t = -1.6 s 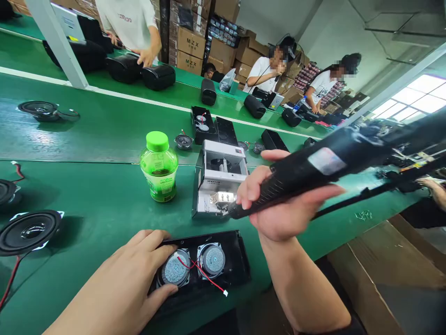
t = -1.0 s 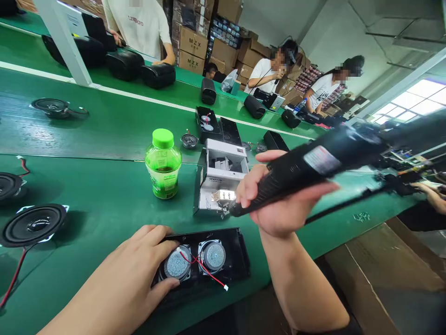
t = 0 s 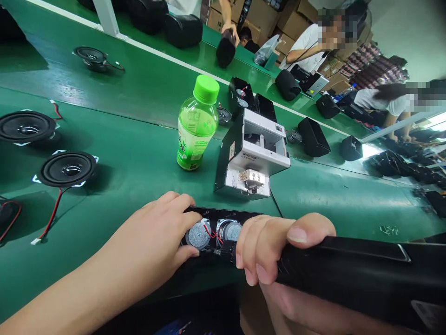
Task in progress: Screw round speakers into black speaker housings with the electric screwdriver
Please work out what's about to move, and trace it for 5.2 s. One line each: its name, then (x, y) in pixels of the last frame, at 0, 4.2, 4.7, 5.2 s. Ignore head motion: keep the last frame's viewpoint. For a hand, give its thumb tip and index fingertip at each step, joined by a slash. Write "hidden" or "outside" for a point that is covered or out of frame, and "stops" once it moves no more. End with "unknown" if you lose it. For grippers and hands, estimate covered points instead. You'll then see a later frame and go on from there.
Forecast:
black electric screwdriver: (341, 274) outside (414, 132) hidden
black housing with two speakers: (209, 238) hidden (238, 227) (211, 242)

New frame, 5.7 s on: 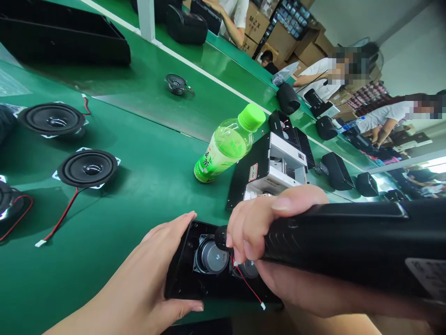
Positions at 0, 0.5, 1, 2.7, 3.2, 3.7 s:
black electric screwdriver: (334, 244) (324, 232) (315, 224) hidden hidden outside
left hand: (201, 297)/(196, 219) (204, 295)/(195, 217) (199, 286)/(193, 216) (189, 278)/(192, 215) (204, 293)/(195, 217) (201, 295)/(195, 215)

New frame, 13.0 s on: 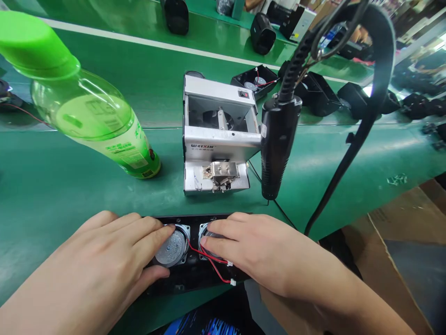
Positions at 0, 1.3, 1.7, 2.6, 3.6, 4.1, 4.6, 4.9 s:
black electric screwdriver: (277, 144) (271, 149) hidden hidden hidden (345, 246) hidden hidden
black housing with two speakers: (178, 256) (182, 251) (175, 253) (169, 262) (169, 262) (174, 253) (175, 248) (179, 251)
right hand: (221, 254)/(204, 245) (254, 162)/(266, 137) unknown

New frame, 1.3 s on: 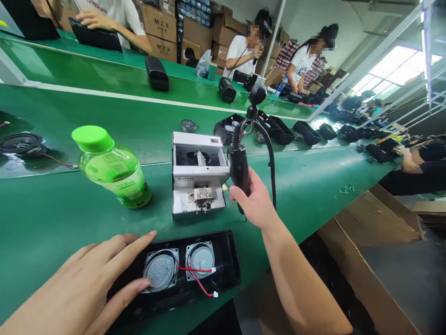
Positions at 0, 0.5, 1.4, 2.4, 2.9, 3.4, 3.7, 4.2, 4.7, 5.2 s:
black electric screwdriver: (239, 175) (333, 164) (309, 204) (265, 210) (251, 224) (309, 197) (271, 166) (312, 257) (284, 265) (271, 278)
black housing with two speakers: (171, 274) (164, 276) (158, 288) (158, 289) (162, 280) (164, 276) (167, 277) (159, 282) (154, 285) (154, 287)
left hand: (140, 276)/(154, 236) (161, 279)/(176, 257) (180, 274)/(192, 256) (182, 274)/(194, 256) (187, 276)/(194, 257) (183, 279)/(196, 253) (187, 276)/(198, 252) (182, 274)/(194, 255) (182, 276)/(193, 260) (183, 278)/(194, 261)
right hand: (226, 186)/(234, 167) (365, 172)/(268, 145) (398, 189)/(265, 165) (303, 226)/(218, 208) (281, 258)/(204, 220) unknown

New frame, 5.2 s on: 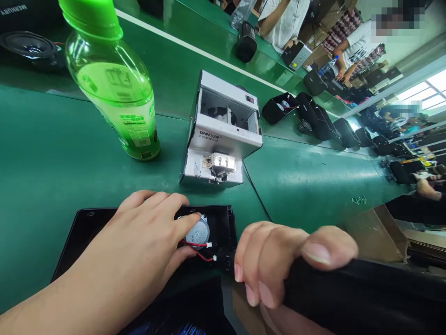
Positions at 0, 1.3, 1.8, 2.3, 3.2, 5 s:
black electric screwdriver: (338, 287) (356, 266) (432, 267) hidden hidden hidden
black housing with two speakers: (150, 244) (149, 245) (147, 242) (155, 234) (158, 241) (152, 249)
left hand: (181, 243)/(195, 229) (181, 236)/(194, 227) (197, 252)/(194, 260) (205, 248)/(193, 252) (192, 212)/(199, 225) (170, 245)/(190, 250)
right hand: (325, 262)/(294, 267) (352, 251)/(316, 231) unknown

